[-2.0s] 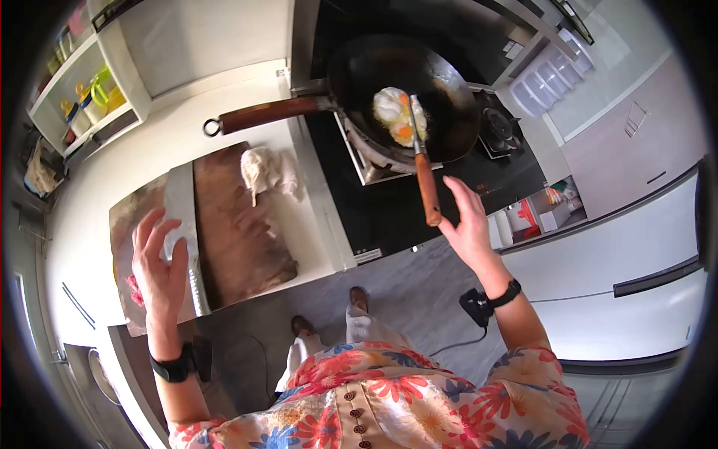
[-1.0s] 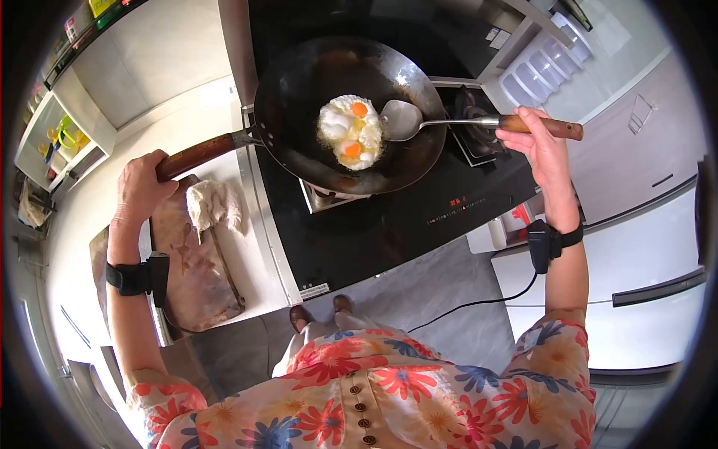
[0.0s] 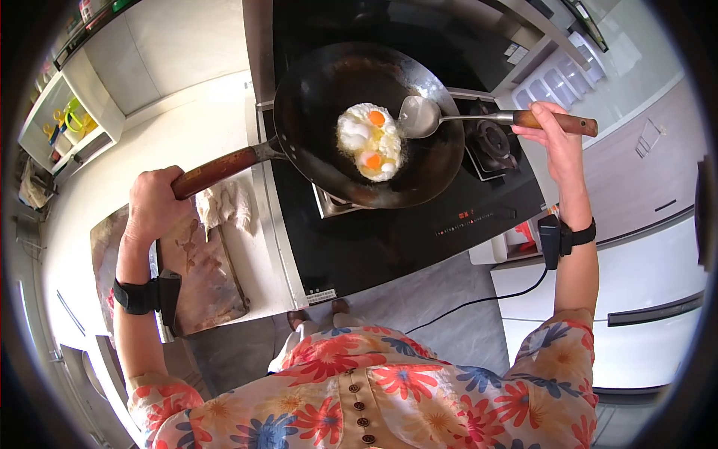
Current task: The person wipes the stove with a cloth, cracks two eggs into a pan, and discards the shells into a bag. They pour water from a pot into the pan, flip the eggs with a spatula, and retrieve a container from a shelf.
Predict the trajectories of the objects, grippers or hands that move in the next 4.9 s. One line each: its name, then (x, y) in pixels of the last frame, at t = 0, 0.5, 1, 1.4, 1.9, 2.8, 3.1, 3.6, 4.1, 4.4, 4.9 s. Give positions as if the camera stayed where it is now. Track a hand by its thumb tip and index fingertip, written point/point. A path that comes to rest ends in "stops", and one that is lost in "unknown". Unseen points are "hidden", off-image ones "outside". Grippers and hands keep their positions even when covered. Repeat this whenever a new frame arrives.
metal spatula with wooden handle: (494, 117) (471, 108) (469, 111) (488, 121) (509, 153) hidden hidden (468, 163) (475, 199) (467, 175) (467, 173)
left hand: (185, 197)/(182, 183) (187, 210)/(186, 191) (193, 222)/(191, 201) (191, 224)/(189, 202) (189, 208)/(185, 194) unknown
right hand: (537, 105)/(530, 105) (513, 111)/(507, 106) (509, 118)/(503, 110) (526, 134)/(521, 125) (558, 175)/(553, 163) (425, 119)/(419, 110) (541, 110)/(529, 96) (506, 177)/(511, 165) (536, 206)/(533, 194) (537, 189)/(522, 176) (523, 173)/(508, 164)

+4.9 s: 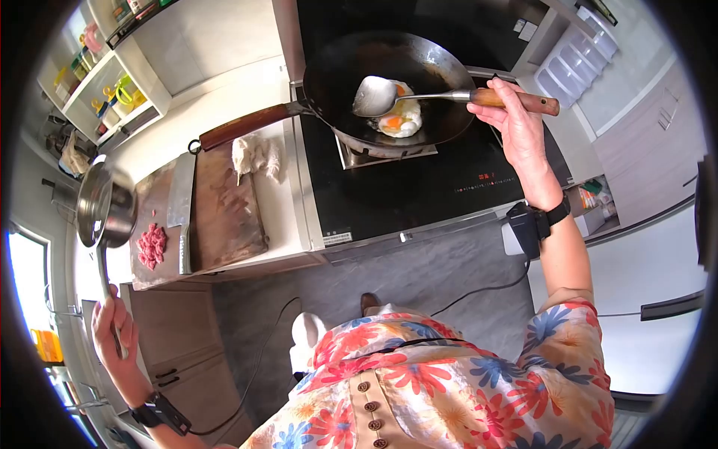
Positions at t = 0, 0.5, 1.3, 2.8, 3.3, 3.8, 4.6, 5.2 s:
metal spatula with wooden handle: (454, 97) (458, 91) (456, 96) (497, 178) (499, 167) (511, 160) (522, 149) (541, 113)
small steel saucepan: (107, 207) (266, 54) (311, 42) (242, 78) (283, 67) (284, 69) (293, 69) (438, 63)
left hand: (104, 299)/(110, 287) (213, 134)/(224, 133) (269, 100)/(272, 105) (222, 111)/(207, 131) (255, 105)/(238, 121) (252, 110)/(236, 125) (259, 110)/(246, 124) (403, 100)/(393, 104)
right hand: (500, 83)/(490, 84) (513, 77)/(499, 81) (517, 80)/(501, 87) (565, 209)/(551, 199) (564, 186)/(551, 182) (575, 177)/(560, 172) (581, 160)/(569, 157) (581, 111)/(566, 110)

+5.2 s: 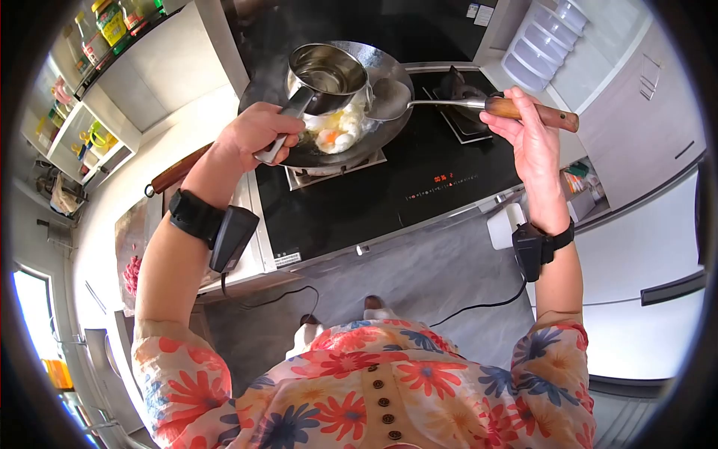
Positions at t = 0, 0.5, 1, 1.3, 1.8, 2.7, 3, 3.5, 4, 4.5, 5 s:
metal spatula with wooden handle: (469, 103) (473, 96) (470, 90) (468, 89) (470, 87) (412, 90) (393, 95) (401, 89) (459, 83) (459, 84) (452, 86)
small steel saucepan: (326, 76) (344, 69) (347, 60) (340, 58) (337, 53) (253, 88) (233, 92) (228, 80) (233, 78) (238, 73) (216, 77)
left hand: (302, 123)/(293, 129) (321, 116)/(312, 124) (326, 108)/(316, 113) (322, 103)/(314, 110) (324, 92)/(315, 101) (230, 149)/(226, 157) (217, 153)/(220, 155) (213, 137)/(209, 150) (218, 137)/(214, 149) (222, 134)/(217, 142) (205, 128)/(198, 138)
right hand: (518, 90)/(505, 93) (518, 82)/(505, 83) (519, 77)/(505, 79) (516, 75)/(503, 78) (514, 73)/(502, 75) (467, 66)/(450, 70) (441, 68)/(427, 70) (458, 63)/(442, 66) (506, 70)/(495, 71) (498, 72)/(490, 73) (494, 73)/(486, 73)

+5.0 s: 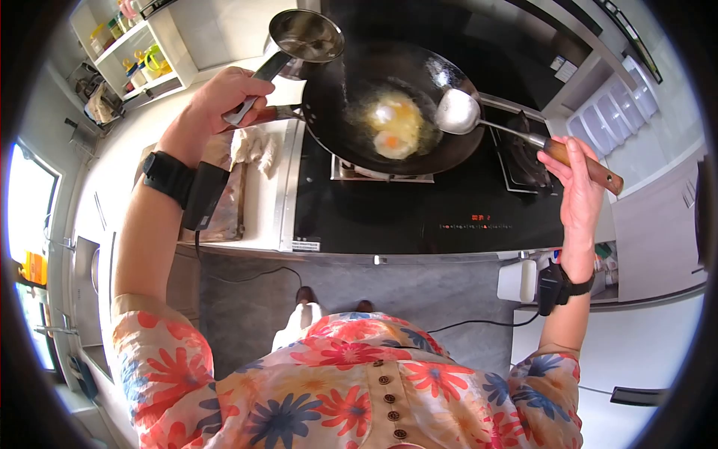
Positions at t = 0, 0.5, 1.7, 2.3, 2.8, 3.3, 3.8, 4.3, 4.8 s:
metal spatula with wooden handle: (530, 138) (504, 132) (493, 118) (496, 98) (494, 99) (487, 80) (472, 84) (471, 85) (483, 76)
small steel saucepan: (304, 42) (190, 56) (231, 80) stops
left hand: (271, 89)/(261, 97) (173, 104)/(180, 98) (206, 108)/(206, 107) (196, 109)/(209, 111) (207, 118)/(212, 115) stops
right hand: (574, 141)/(564, 137) (557, 125)/(553, 129) (535, 118)/(539, 120) (536, 97)/(536, 95) (536, 78)/(535, 87) (517, 53)/(522, 65) (509, 69)/(509, 73) (513, 77)/(512, 78) (529, 69)/(525, 68)

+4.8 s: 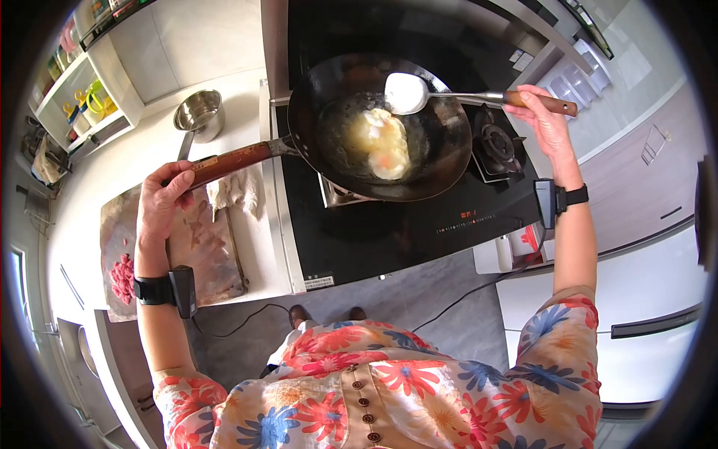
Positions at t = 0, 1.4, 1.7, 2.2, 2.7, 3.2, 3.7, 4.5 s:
metal spatula with wooden handle: (480, 97) (483, 115) (500, 113) (449, 161) (450, 175) (448, 179) (430, 179) (432, 184)
right hand: (527, 93)/(518, 88) (530, 112)/(522, 108) (553, 101)/(545, 103) (534, 141)/(513, 154) (532, 165)/(506, 167) (522, 175)/(505, 172) (490, 183)/(481, 182) (506, 184)/(492, 185)

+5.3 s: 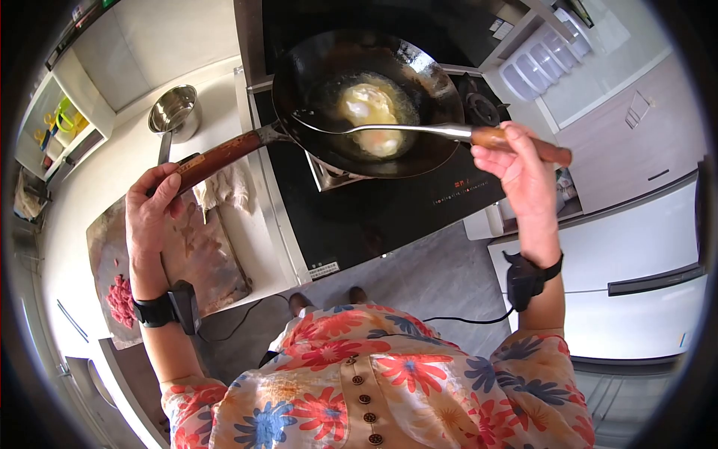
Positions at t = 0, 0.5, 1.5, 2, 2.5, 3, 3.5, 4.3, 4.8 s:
metal spatula with wooden handle: (438, 130) (503, 94) (458, 110) (459, 72) (410, 57) (416, 97) (407, 97) (419, 91) (412, 87)
fried egg: (365, 103) (365, 103) (354, 104) (348, 96) (333, 104) (334, 106) (334, 104) (331, 113) (330, 112)
right hand: (516, 130)/(503, 123) (551, 90)/(546, 83) (509, 111)/(502, 103) (507, 63)/(498, 55) (463, 76)/(454, 59) (478, 137)/(464, 123) (454, 124)/(447, 118) (473, 111)/(469, 102) (461, 107)/(457, 97)

